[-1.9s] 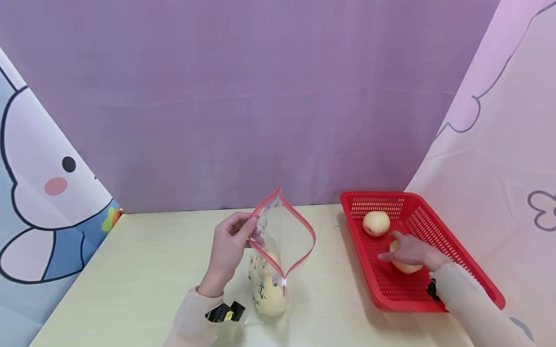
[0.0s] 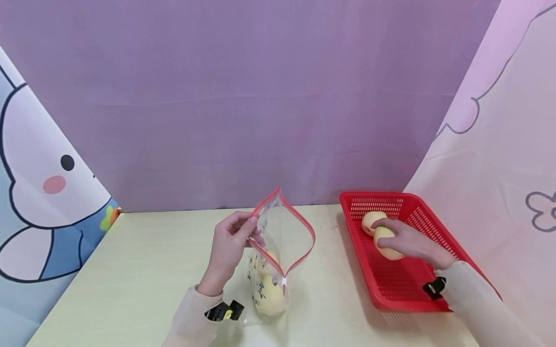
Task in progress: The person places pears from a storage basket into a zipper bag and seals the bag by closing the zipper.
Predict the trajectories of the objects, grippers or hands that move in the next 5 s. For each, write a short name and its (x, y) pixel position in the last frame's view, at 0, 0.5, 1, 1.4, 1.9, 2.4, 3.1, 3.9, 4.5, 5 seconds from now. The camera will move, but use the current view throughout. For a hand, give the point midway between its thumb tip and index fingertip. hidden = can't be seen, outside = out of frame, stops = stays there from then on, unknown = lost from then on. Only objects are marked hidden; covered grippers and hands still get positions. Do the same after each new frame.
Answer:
pale yellow pear: (390, 243) (377, 237) (366, 231) (355, 226) (344, 219) (327, 217) (303, 226) (287, 262) stops
right hand: (372, 239) (360, 232) (349, 229) (338, 222) (326, 213) (307, 210) (282, 218) (285, 221) (298, 216) (312, 201)

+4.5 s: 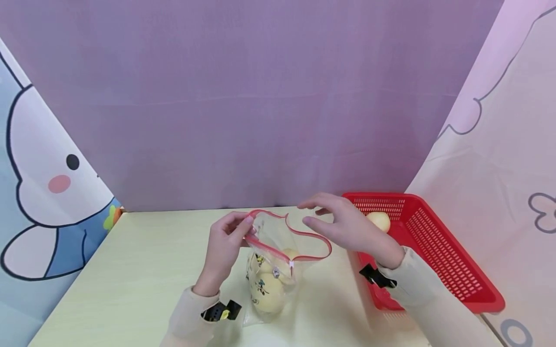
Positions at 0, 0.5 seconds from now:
right hand: (298, 217) (312, 201)

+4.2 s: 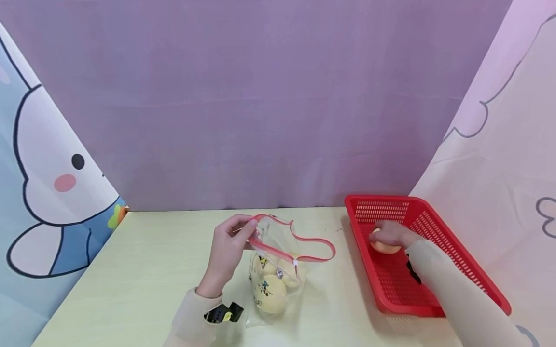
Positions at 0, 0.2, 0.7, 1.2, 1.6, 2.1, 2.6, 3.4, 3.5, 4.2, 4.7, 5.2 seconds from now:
pale yellow pear: (385, 240) (384, 239) (381, 231) (373, 227) (366, 224) (357, 221) (348, 220) (330, 224) (329, 224) (310, 232) (296, 239) (288, 237)
right hand: (369, 238) (368, 237) (362, 226) (357, 223) (352, 225) (344, 219) (334, 216) (315, 220) (313, 220) (295, 228) (281, 235) (274, 233)

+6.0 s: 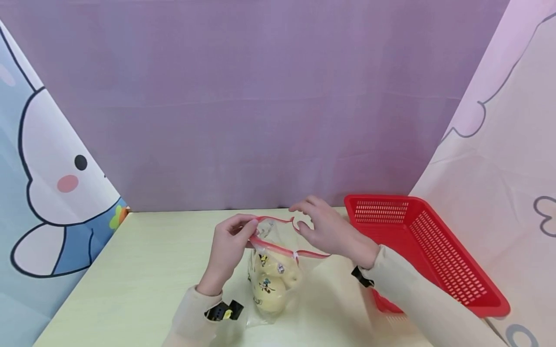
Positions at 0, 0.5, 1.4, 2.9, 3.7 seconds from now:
clear zipper bag with red seal: (278, 264) (278, 263) (279, 264) (280, 252) (278, 248)
pale yellow pear: (274, 263) (274, 263) (274, 263) (266, 255) (261, 249)
left hand: (257, 221) (257, 221) (255, 232) (267, 241) (241, 225)
right hand: (292, 219) (288, 227) (287, 227) (303, 216) (321, 212)

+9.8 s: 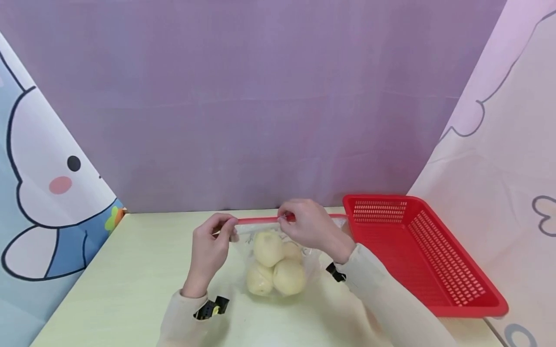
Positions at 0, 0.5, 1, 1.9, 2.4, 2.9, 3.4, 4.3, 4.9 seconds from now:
right hand: (277, 220) (281, 221) (292, 220) (300, 219) (304, 220) (309, 219) (313, 218) (321, 218) (327, 217)

